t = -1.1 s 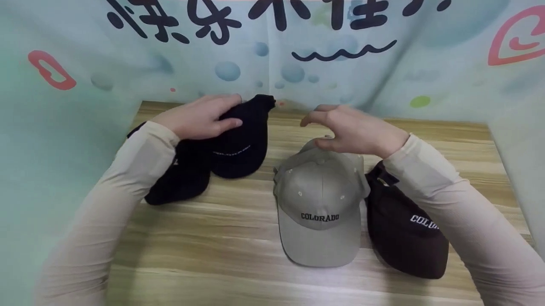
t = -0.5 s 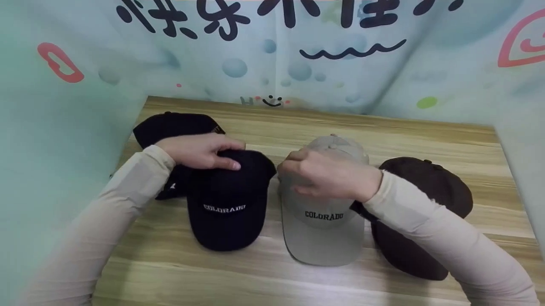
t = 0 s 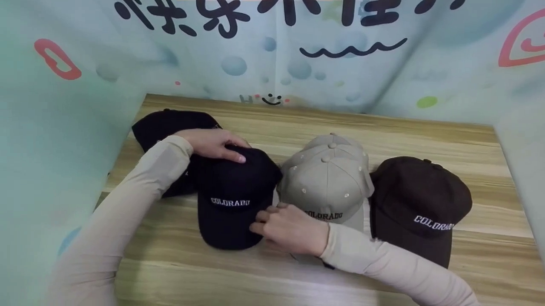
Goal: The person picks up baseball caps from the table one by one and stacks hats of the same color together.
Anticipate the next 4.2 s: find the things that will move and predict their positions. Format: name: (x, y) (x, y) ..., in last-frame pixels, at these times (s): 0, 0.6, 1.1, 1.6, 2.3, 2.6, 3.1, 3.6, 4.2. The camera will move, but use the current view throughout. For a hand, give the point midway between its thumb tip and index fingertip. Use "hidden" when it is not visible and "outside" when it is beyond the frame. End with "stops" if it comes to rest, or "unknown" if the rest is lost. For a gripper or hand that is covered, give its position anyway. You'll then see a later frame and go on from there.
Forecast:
navy COLORADO baseball cap: (235, 196) (237, 197) (235, 191) (239, 185) (233, 182) (234, 183) (254, 191) (254, 191) hidden
black baseball cap with R logo: (166, 132) (166, 132) (166, 132) (165, 148) (156, 129) (162, 131) (184, 147) (218, 175) (234, 188)
left hand: (247, 152) (232, 141) (178, 104) (154, 100) (140, 100) (148, 96) (165, 106) (202, 137) (237, 143)
right hand: (261, 228) (249, 232) (244, 226) (242, 224) (243, 218) (242, 217) (243, 217) (262, 222) (287, 212)

